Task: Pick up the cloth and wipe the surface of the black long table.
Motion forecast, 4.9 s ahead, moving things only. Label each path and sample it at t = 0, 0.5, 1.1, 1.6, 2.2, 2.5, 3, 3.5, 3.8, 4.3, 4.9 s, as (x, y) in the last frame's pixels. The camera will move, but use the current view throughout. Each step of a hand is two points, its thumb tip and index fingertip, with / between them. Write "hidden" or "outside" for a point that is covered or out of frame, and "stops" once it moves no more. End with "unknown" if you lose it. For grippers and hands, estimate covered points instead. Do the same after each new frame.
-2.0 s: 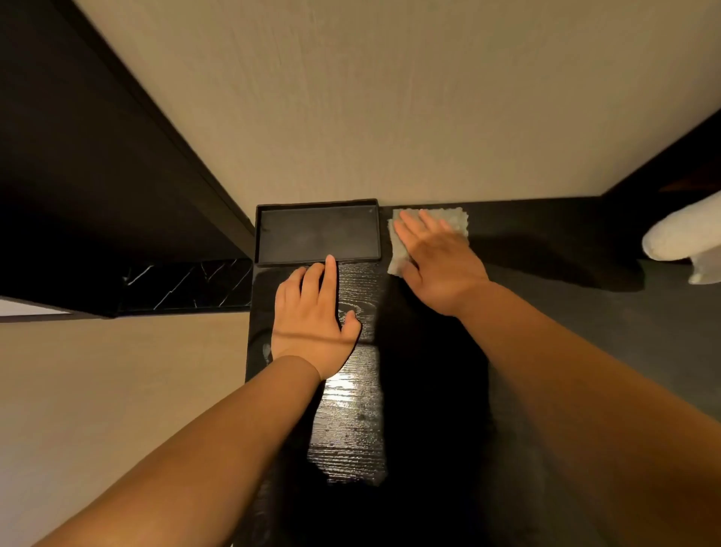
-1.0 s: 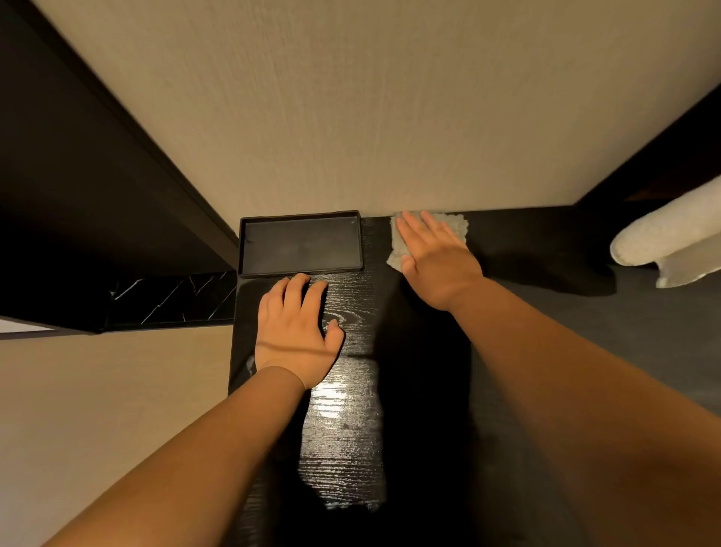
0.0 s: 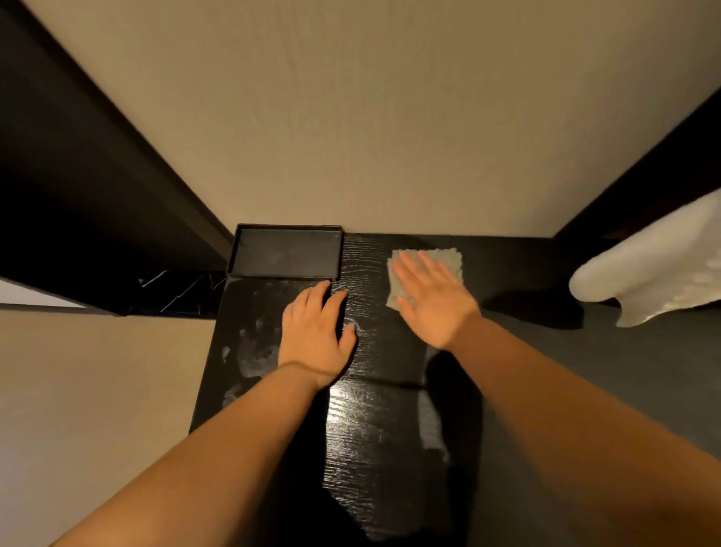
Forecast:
gray cleaning cloth: (425, 279) (434, 275) (492, 263) (529, 263) (526, 266) (542, 267) (535, 274) (521, 289) (514, 305) (500, 319) (539, 318)
left hand: (350, 325)/(339, 295) (395, 320)/(382, 277) stops
right hand: (401, 294)/(398, 259) (411, 291)/(407, 254) (462, 270)/(473, 238) (502, 272)/(515, 239) (498, 275)/(520, 245) (525, 278)/(544, 251) (516, 289)/(529, 256) (505, 303)/(518, 270) (497, 332)/(489, 293) (478, 346)/(474, 304) (514, 337)/(517, 295)

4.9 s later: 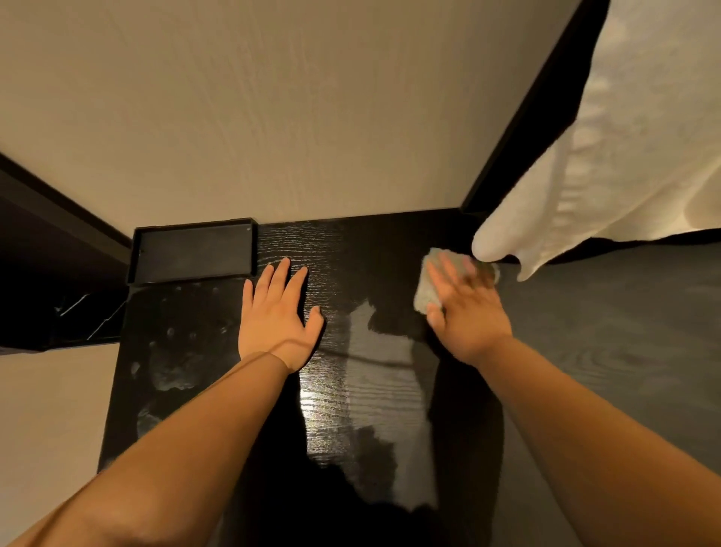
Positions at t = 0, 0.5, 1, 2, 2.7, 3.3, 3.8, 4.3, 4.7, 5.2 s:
gray cleaning cloth: (454, 283) (414, 304) (396, 320) (397, 355) (439, 342) (419, 358) (434, 382) (449, 395) (452, 385) (454, 435)
left hand: (317, 306)/(302, 267) (314, 305)/(300, 268) (309, 355)/(301, 311) (311, 359)/(300, 314) (303, 370)/(295, 330) (297, 401)/(290, 359) (306, 422)/(292, 379) (324, 455)/(296, 405) stops
right hand: (433, 304)/(433, 264) (396, 335)/(389, 291) (378, 351)/(372, 307) (377, 391)/(373, 341) (410, 364)/(424, 321) (400, 377)/(404, 334) (415, 418)/(408, 368) (432, 420)/(422, 371) (433, 421)/(425, 369) (434, 475)/(427, 416)

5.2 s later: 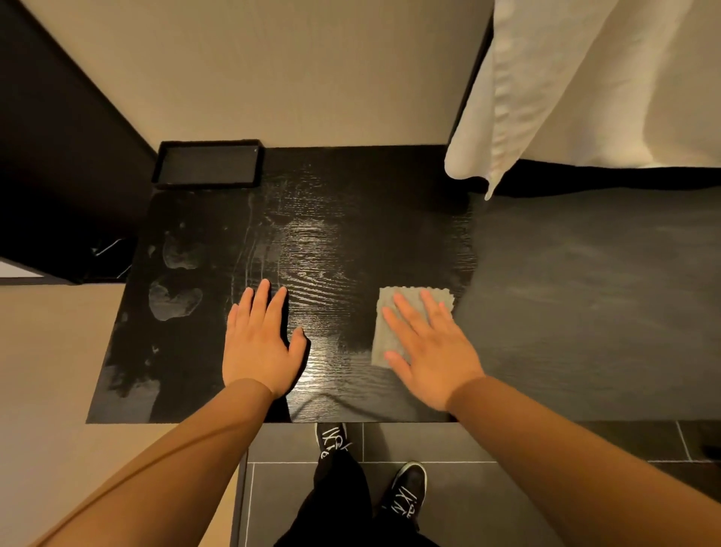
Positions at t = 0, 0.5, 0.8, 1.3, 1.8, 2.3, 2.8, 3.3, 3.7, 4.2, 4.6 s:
gray cleaning cloth: (412, 326) (407, 352) (411, 336) (405, 363) (431, 381) (465, 376) (506, 373) (549, 366) (491, 373) (510, 369) (499, 364)
left hand: (298, 326)/(280, 288) (298, 325)/(278, 289) (298, 326)/(279, 288) (299, 330)/(278, 289) (293, 359)/(281, 314) (294, 360)/(282, 315) (296, 357)/(280, 317) (411, 355)/(392, 311) stops
right hand: (390, 354)/(392, 312) (387, 381)/(384, 335) (382, 353)/(394, 312) (373, 378)/(389, 339) (401, 396)/(417, 360) (425, 384)/(445, 349) (475, 383)/(478, 344) (522, 381)/(524, 341) (476, 406)/(464, 361) (493, 402)/(482, 357) (475, 397)/(464, 353)

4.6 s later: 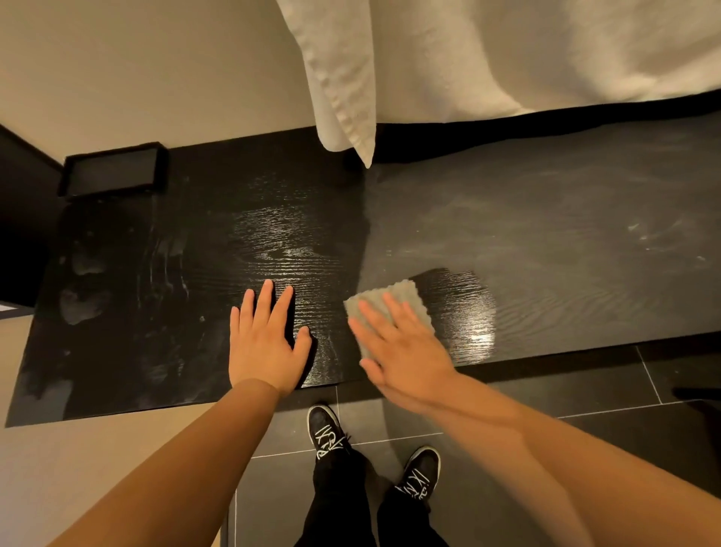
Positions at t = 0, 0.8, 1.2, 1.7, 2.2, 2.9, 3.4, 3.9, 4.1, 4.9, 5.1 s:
gray cleaning cloth: (390, 323) (442, 279) (408, 287) (397, 289) (391, 284) (447, 265) (461, 239) (454, 230) (395, 251) (444, 215) (388, 237)
left hand: (304, 325)/(286, 288) (304, 325)/(286, 287) (303, 324)/(286, 287) (303, 324)/(287, 287) (303, 325)/(287, 288) (306, 320)/(288, 287) (329, 268)/(312, 240) stops
right hand: (366, 357)/(358, 318) (417, 293)/(421, 260) (397, 314)/(386, 274) (392, 318)/(377, 283) (380, 311)/(371, 275) (411, 277)/(422, 243) (432, 250)/(443, 220) (429, 246)/(437, 215) (379, 282)/(368, 249) (413, 229)/(421, 200) (370, 265)/(360, 234)

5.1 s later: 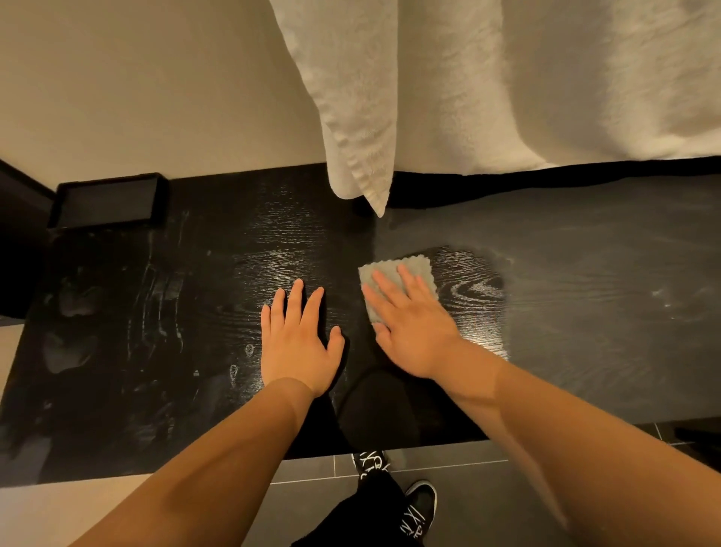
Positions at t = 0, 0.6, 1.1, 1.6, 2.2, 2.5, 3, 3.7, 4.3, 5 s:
gray cleaning cloth: (399, 292) (403, 291) (392, 278) (392, 265) (406, 248) (436, 230) (409, 225) (434, 266) (468, 295) (506, 257)
left hand: (334, 325)/(316, 289) (334, 326)/(317, 290) (338, 284)/(324, 252) (339, 285)/(324, 253) (339, 286)/(324, 253) (339, 285)/(324, 253) (339, 287)/(324, 254) (340, 286)/(324, 254) (339, 286)/(324, 254) (414, 283)/(394, 251)
right hand: (379, 323)/(368, 286) (391, 316)/(378, 282) (378, 305)/(366, 276) (381, 292)/(368, 265) (393, 267)/(386, 240) (407, 242)/(413, 211) (382, 246)/(384, 216) (414, 291)/(411, 259) (449, 322)/(444, 287) (496, 280)/(481, 250)

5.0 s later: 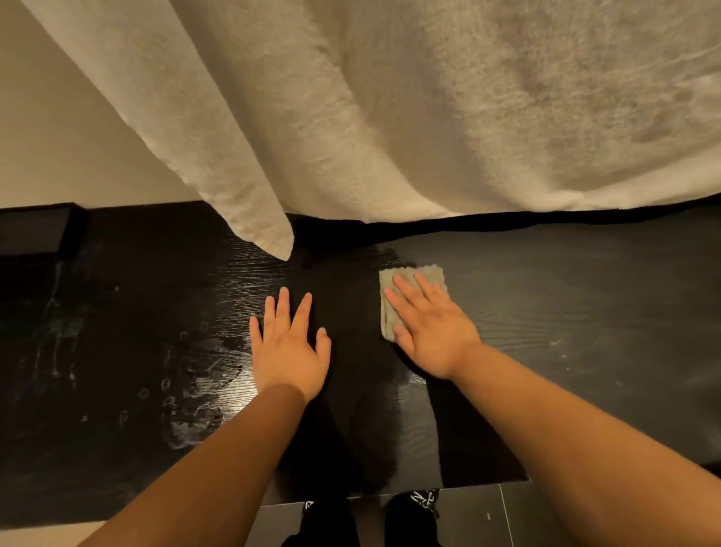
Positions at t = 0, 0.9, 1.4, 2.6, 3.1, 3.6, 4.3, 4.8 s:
gray cleaning cloth: (413, 302) (419, 269) (419, 275) (426, 293) (419, 320) (427, 341) (439, 376) (418, 401)
left hand: (319, 327)/(304, 292) (320, 326)/(304, 291) (320, 325)/(304, 292) (320, 326)/(304, 292) (319, 329)/(301, 293) (319, 327)/(304, 293) (330, 383)/(313, 340) (330, 385)/(313, 341)
right hand: (400, 326)/(392, 293) (400, 291)/(392, 261) (399, 291)/(391, 262) (412, 317)/(402, 295) (417, 353)/(401, 311) (405, 376)/(409, 341) (424, 409)/(423, 368) (407, 439)/(402, 396)

